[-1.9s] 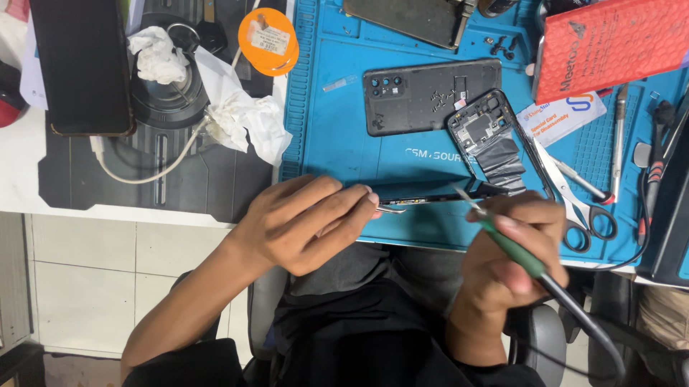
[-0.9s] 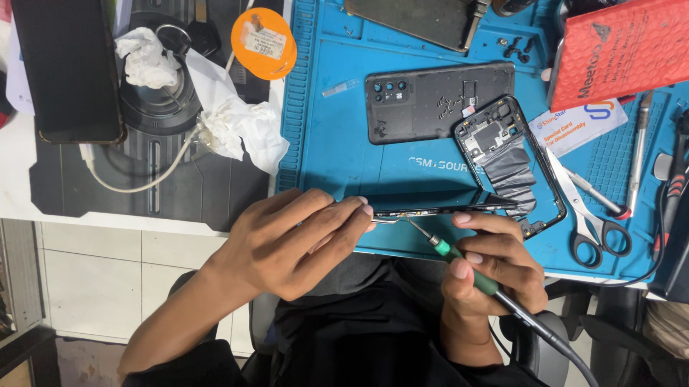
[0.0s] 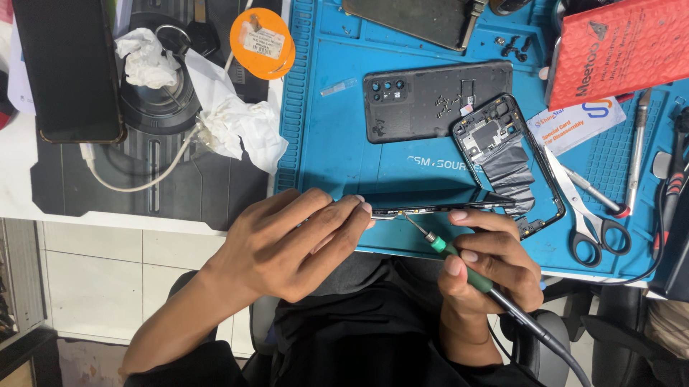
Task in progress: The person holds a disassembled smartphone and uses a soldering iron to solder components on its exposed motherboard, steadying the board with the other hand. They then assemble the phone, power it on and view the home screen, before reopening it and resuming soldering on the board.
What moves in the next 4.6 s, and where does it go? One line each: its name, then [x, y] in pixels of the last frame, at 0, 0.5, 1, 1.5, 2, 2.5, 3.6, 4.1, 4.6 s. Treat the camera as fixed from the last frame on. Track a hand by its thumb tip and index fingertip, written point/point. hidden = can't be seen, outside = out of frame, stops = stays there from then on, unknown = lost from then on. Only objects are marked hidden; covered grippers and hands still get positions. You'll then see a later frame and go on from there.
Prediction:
right hand: [449, 256]/[479, 255] [448, 256]/[479, 256] [448, 257]/[479, 255] [448, 256]/[480, 257] [448, 256]/[479, 256] [449, 257]/[480, 257] [448, 261]/[480, 259] [449, 255]/[478, 260] [464, 265]/[488, 263]

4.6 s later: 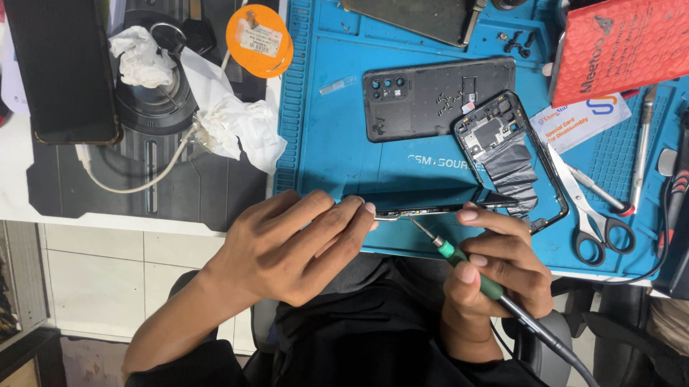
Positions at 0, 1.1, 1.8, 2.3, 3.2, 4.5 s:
black smartphone body with screen: [424, 204] [424, 204] [424, 205] [424, 204] [425, 205] [412, 157]
green-grip soldering iron: [492, 289] [484, 288] [481, 289] [483, 289] [482, 290] [469, 185]
curved metal tweezers: [377, 218] [377, 218] [379, 219] [379, 218] [380, 219] [358, 144]
left hand: [354, 217]/[361, 206] [356, 218]/[364, 205] [358, 215]/[364, 207] [356, 217]/[363, 206] [354, 217]/[366, 207] [376, 166]/[372, 137]
right hand: [465, 263]/[489, 260] [450, 257]/[481, 259] [448, 260]/[478, 260] [450, 260]/[480, 259] [447, 258]/[477, 258] [428, 156]/[443, 162]

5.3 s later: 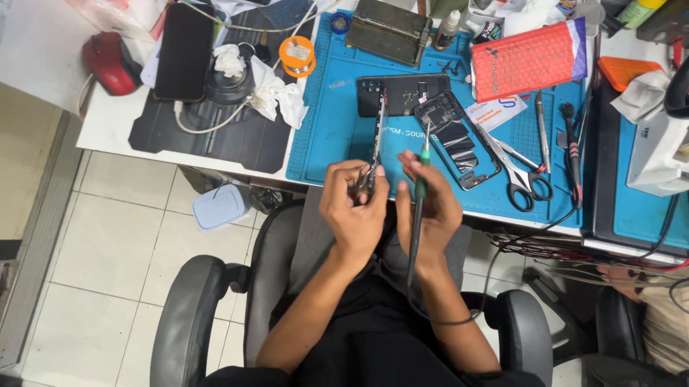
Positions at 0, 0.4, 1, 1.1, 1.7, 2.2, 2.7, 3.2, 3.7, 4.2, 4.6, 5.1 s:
black smartphone body with screen: [377, 145] [388, 150] [382, 167] [397, 159] [405, 181] [388, 187] [396, 189] [392, 180] stops
green-grip soldering iron: [420, 191] [424, 196] [431, 199] [441, 204] [452, 226] [444, 232] [451, 235] [526, 241] [519, 218] [501, 246] [498, 245] [499, 239]
curved metal tweezers: [363, 175] [374, 174] [376, 161] [375, 163] [408, 183] [408, 188] [398, 199] stops
left hand: [381, 168]/[368, 176] [400, 182]/[377, 176] [379, 175]/[377, 159] [377, 176]/[381, 156] [394, 191]/[426, 160] [385, 186]/[406, 176] [385, 195]/[396, 189] [389, 195]/[395, 189] [389, 198]/[394, 192] [390, 199]/[391, 192] [389, 197]/[393, 191] [391, 192]/[394, 187]
right hand: [401, 182]/[415, 162] [379, 223]/[418, 167] [391, 223]/[427, 172] [402, 216]/[438, 173] [413, 233]/[448, 192] [402, 243]/[440, 199] [410, 244]/[449, 200] [516, 244]/[530, 216] [513, 224]/[505, 215] [482, 240]/[496, 238] [477, 240]/[490, 236] [478, 234]/[492, 230]

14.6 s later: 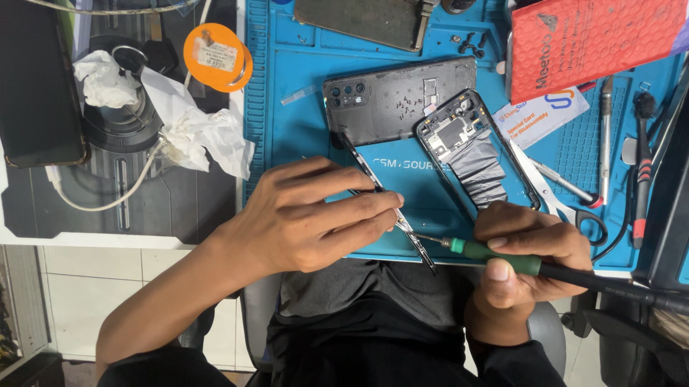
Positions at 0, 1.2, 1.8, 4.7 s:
black smartphone body with screen: [388, 202] [387, 202] [386, 203] [406, 181]
left hand: [385, 221]/[389, 213] [386, 219]/[387, 212] [386, 220]/[387, 214] [377, 151]/[389, 148]
right hand: [493, 258]/[511, 241] [491, 257]/[510, 238] [494, 253]/[508, 235] outside

